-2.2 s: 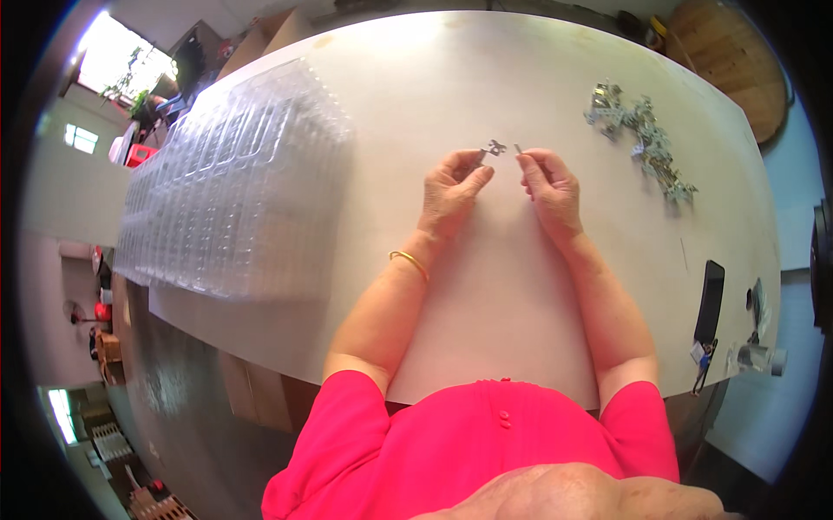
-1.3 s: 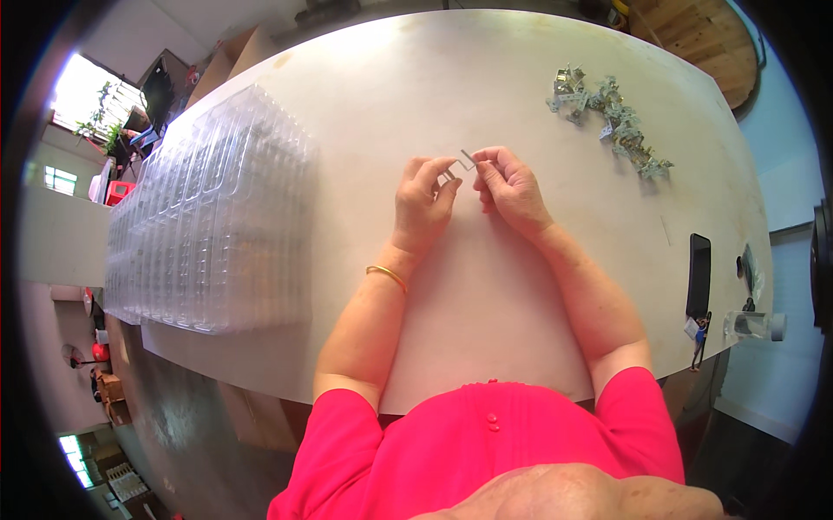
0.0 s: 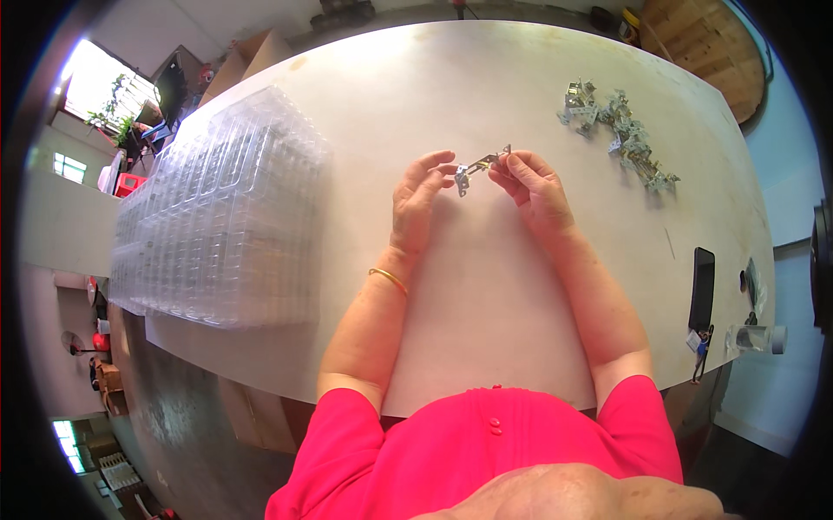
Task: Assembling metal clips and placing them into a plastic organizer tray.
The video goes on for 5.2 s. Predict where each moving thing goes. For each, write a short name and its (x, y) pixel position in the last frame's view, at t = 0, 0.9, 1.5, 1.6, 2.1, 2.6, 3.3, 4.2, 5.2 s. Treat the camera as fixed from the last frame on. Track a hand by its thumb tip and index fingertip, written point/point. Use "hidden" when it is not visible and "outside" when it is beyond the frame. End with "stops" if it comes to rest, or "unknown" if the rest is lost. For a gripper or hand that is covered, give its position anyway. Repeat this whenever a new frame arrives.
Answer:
metal clip bracket: (479, 166) (456, 168) (465, 178) (465, 178) (469, 178) (460, 171) (484, 184) (474, 179) (466, 157)
thin metal pin: (508, 151) (470, 171) (472, 173) (470, 172) (494, 154) (475, 166) stops
left hand: (445, 171)/(450, 152) (447, 169)/(457, 180) (462, 182)/(458, 187) (465, 183)/(460, 187) (467, 182)/(470, 190) (451, 171)/(460, 184) (474, 188)/(470, 191) (470, 184)/(467, 182) (464, 182)/(459, 172)
right hand: (513, 157)/(505, 158) (480, 178)/(476, 180) (479, 182)/(480, 172) (479, 183)/(478, 175) (496, 164)/(494, 164) (484, 175)/(483, 177) (497, 180)/(481, 174) (490, 169)/(483, 170) (489, 174)/(490, 171)

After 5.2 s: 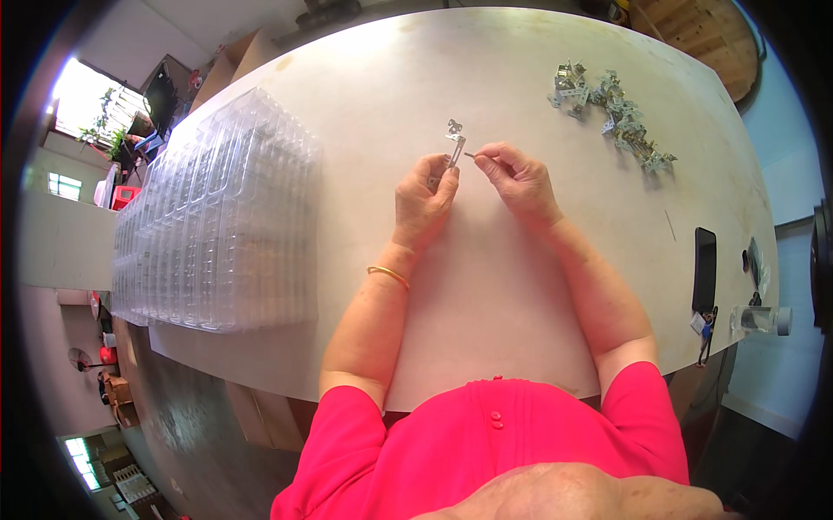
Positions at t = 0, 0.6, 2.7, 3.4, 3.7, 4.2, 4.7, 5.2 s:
metal clip bracket: (457, 146) (464, 150) (152, 190) hidden hidden hidden hidden hidden
thin metal pin: (470, 155) (465, 165) (500, 140) (507, 152) (477, 146) (479, 171) hidden hidden
pile of metal clips: (614, 114) (614, 114) (614, 114) (614, 114) (614, 114) (614, 114) (614, 119) (634, 150)
left hand: (456, 171)/(451, 161) (459, 175)/(453, 159) (147, 192)/(145, 200) (169, 182)/(167, 186) (137, 178)/(137, 172) (523, 124)/(525, 115) (571, 97)/(561, 80) (588, 135)/(575, 118)
right hand: (482, 161)/(482, 158) (478, 170)/(476, 165) (508, 148)/(503, 149) (513, 158)/(507, 158) (486, 154)/(480, 152) (470, 168)/(468, 167) (460, 191)/(452, 183) (451, 189)/(448, 188)

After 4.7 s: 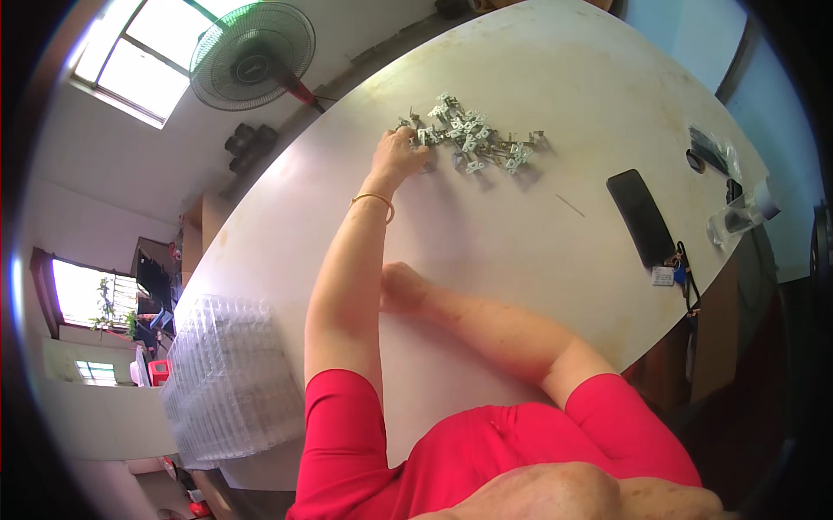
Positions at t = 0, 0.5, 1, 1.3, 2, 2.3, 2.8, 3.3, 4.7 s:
thin metal pin: hidden hidden hidden hidden hidden (356, 301) (360, 262) (356, 260) (356, 271)
metal clip bracket: hidden hidden hidden (459, 109) (424, 129) (354, 208) (353, 300) (357, 277) (355, 280)
pile of metal clips: (469, 138) (490, 160) (486, 165) (487, 164) (480, 167) stops
left hand: (423, 147)/(412, 134) (445, 178)/(431, 167) (440, 130)/(463, 108) (433, 134)/(455, 122) (418, 129)/(417, 129) (347, 213)/(349, 211) (352, 321)/(350, 322) (356, 293)/(352, 297) (360, 297)/(346, 285)
right hand: (371, 292)/(363, 289) (366, 293)/(365, 293) (361, 296)/(352, 290) (366, 297)/(363, 292) (364, 300)/(365, 293) (364, 293)/(363, 292) (368, 259)/(367, 264) (368, 260)/(365, 263) (367, 273)/(363, 268)

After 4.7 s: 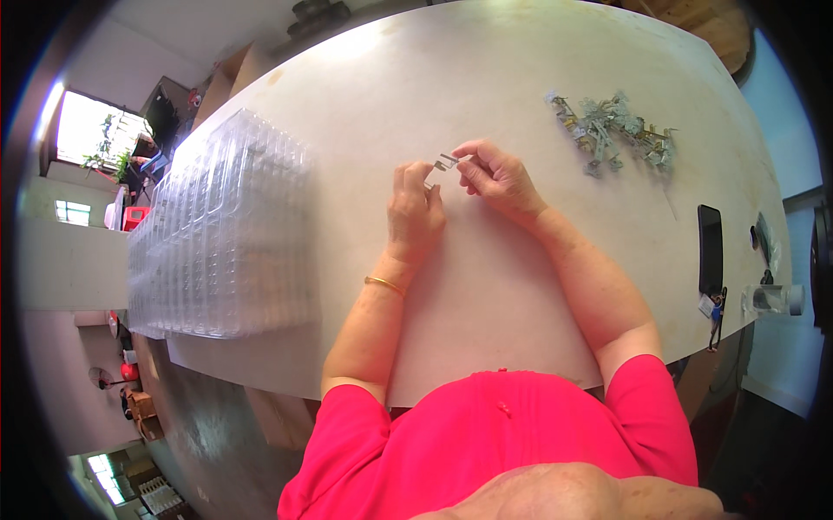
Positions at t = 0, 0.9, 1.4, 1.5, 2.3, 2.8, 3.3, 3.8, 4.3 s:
thin metal pin: (449, 157) (475, 133) (449, 155) (449, 154) (471, 143) (461, 155) (468, 143) (451, 152) (440, 164)
metal clip bracket: (441, 166) (443, 167) (426, 159) (426, 159) (467, 184) (448, 168) (434, 160) (420, 172) (426, 170)
left hand: (434, 188)/(430, 167) (440, 186)/(431, 170) (429, 177)/(414, 163) (428, 178)/(414, 162) (455, 197)/(455, 178) (448, 186)/(438, 164) (422, 169)/(421, 144) (415, 166)/(413, 156) (424, 171)/(420, 163)
right hand: (462, 165)/(457, 158) (475, 142)/(472, 142) (458, 163)/(456, 162) (459, 163)/(456, 162) (471, 154)/(465, 160) (466, 164)/(462, 164) (477, 147)/(468, 151) (461, 158)/(455, 161) (450, 170)/(449, 175)

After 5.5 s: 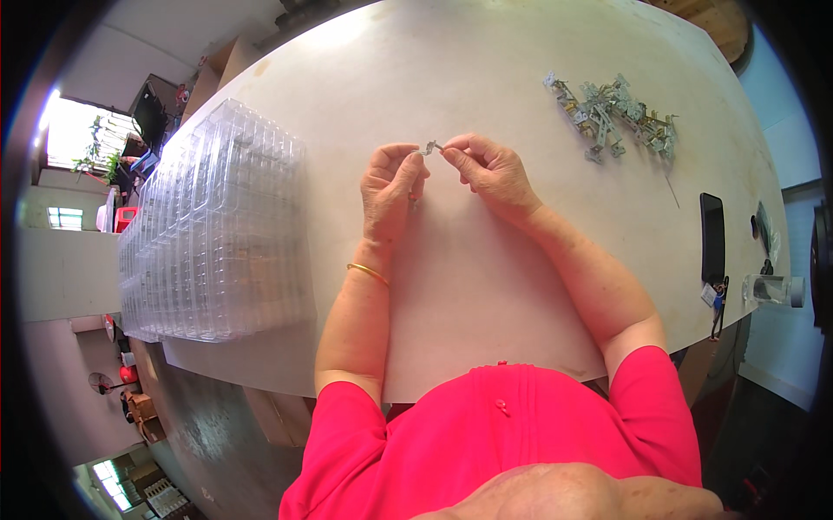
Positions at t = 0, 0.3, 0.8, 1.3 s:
metal clip bracket: (427, 152) (428, 157) (444, 171) (436, 170)
left hand: (416, 156)/(416, 149) (424, 159)/(420, 151) (449, 177)/(431, 157) (440, 172)/(420, 153)

